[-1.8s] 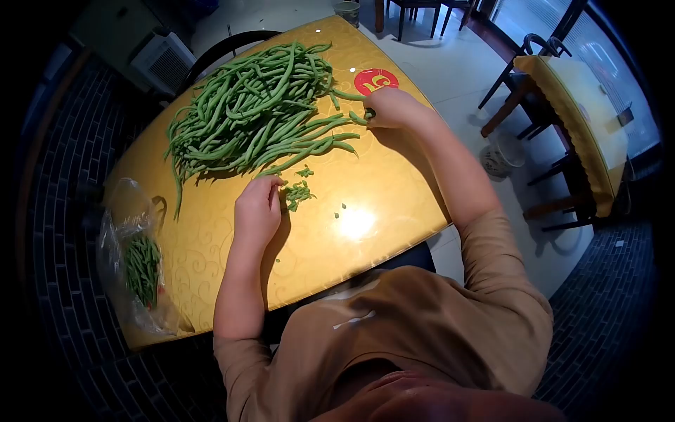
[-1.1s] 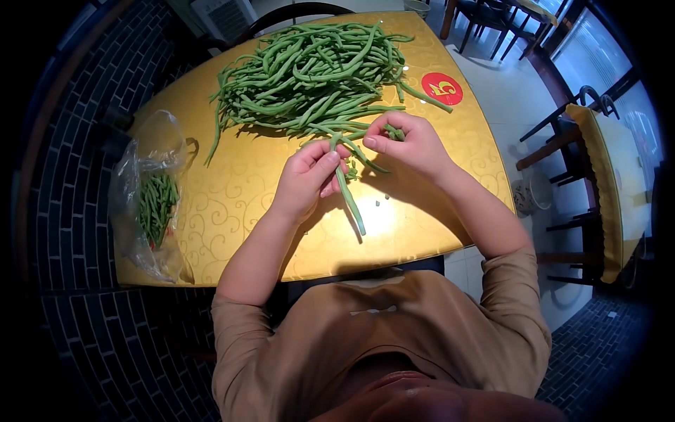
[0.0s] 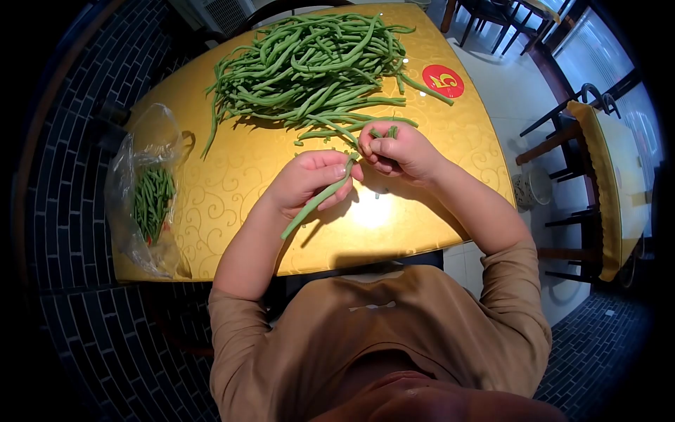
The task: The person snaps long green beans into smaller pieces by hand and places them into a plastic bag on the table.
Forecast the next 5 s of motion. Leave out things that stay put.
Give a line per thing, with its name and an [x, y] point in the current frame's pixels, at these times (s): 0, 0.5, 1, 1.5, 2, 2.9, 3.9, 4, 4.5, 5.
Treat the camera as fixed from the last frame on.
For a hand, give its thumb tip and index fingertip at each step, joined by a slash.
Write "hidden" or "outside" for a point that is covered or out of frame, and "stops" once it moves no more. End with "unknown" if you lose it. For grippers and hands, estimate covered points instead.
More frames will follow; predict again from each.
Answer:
long green bean: [323, 195] [340, 160] [337, 160] [348, 139] hidden hidden hidden hidden hidden hidden
long green bean: [337, 129] [337, 129] [337, 129] [347, 137] [354, 144] [362, 128] [285, 125] [287, 124] [286, 124] [311, 128]
handful of snapped green bean pieces: [384, 134] [381, 132] [362, 193] [365, 135] [398, 127] [424, 97] [382, 144] [384, 142] [391, 124] [378, 158]
left hand: [343, 168]/[357, 175] [316, 134]/[321, 127] [330, 142]/[338, 139] [357, 155]/[340, 134] [341, 145]/[348, 134] [313, 134]/[313, 124] [265, 115]/[268, 113] [277, 115]/[278, 112] [281, 119]/[280, 113] [327, 135]/[330, 121]
right hand: [369, 147]/[368, 148] [360, 144]/[356, 144] [353, 197]/[351, 189] [352, 141]/[355, 144] [386, 112]/[392, 121] [403, 105]/[398, 106] [370, 154]/[363, 148] [372, 152]/[365, 147] [369, 137]/[377, 138] [354, 174]/[357, 166]

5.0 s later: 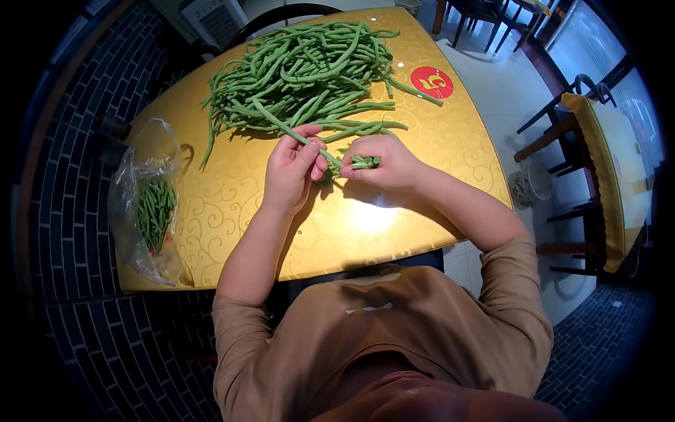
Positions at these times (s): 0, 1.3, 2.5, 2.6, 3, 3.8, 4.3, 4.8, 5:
long green bean: [297, 137] [329, 155] hidden hidden hidden hidden hidden hidden hidden
long green bean: hidden hidden hidden hidden hidden [332, 126] [274, 141] stops
handful of snapped green bean pieces: [365, 162] [359, 178] [244, 161] [218, 180] [145, 218] hidden hidden hidden hidden
left hand: [315, 143]/[318, 129] [329, 154]/[335, 152] [333, 183]/[337, 173] [331, 184]/[337, 175] [327, 171]/[332, 153] [336, 162]/[338, 153] [288, 135]/[294, 129] stops
right hand: [343, 179]/[346, 171] [344, 189]/[346, 180] [230, 140]/[236, 146] [206, 172]/[212, 175] [156, 215]/[157, 201] [361, 115]/[361, 110] [347, 148]/[345, 148] [353, 148]/[353, 147] [353, 148]/[353, 148]

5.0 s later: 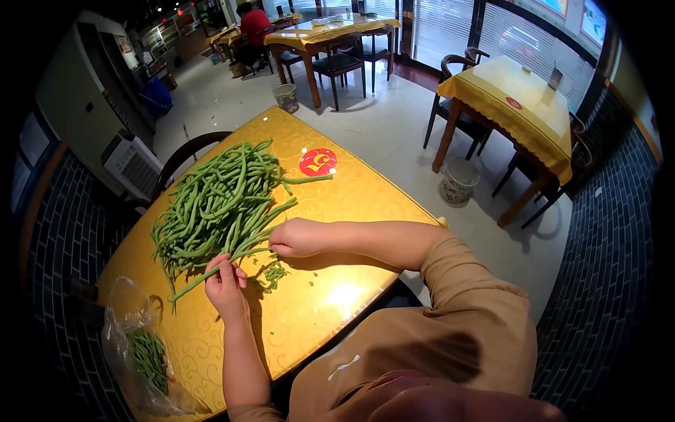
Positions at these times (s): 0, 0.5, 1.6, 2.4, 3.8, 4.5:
long green bean: [216, 269] [221, 270] [226, 258] [246, 263] hidden hidden
long green bean: hidden hidden [253, 242] [253, 242] [255, 239] [245, 271]
handful of snapped green bean pieces: hidden hidden [281, 314] [279, 266] [281, 214] [283, 241]
left hand: [223, 261]/[226, 256] [224, 263]/[227, 255] [246, 263]/[248, 253] [238, 264]/[242, 256] [261, 269]/[260, 272] [243, 261]/[250, 256]
right hand: [275, 250]/[277, 249] [273, 223]/[273, 233] [288, 314]/[284, 310] [270, 270]/[273, 276] [279, 226]/[276, 215] [283, 264]/[282, 256]

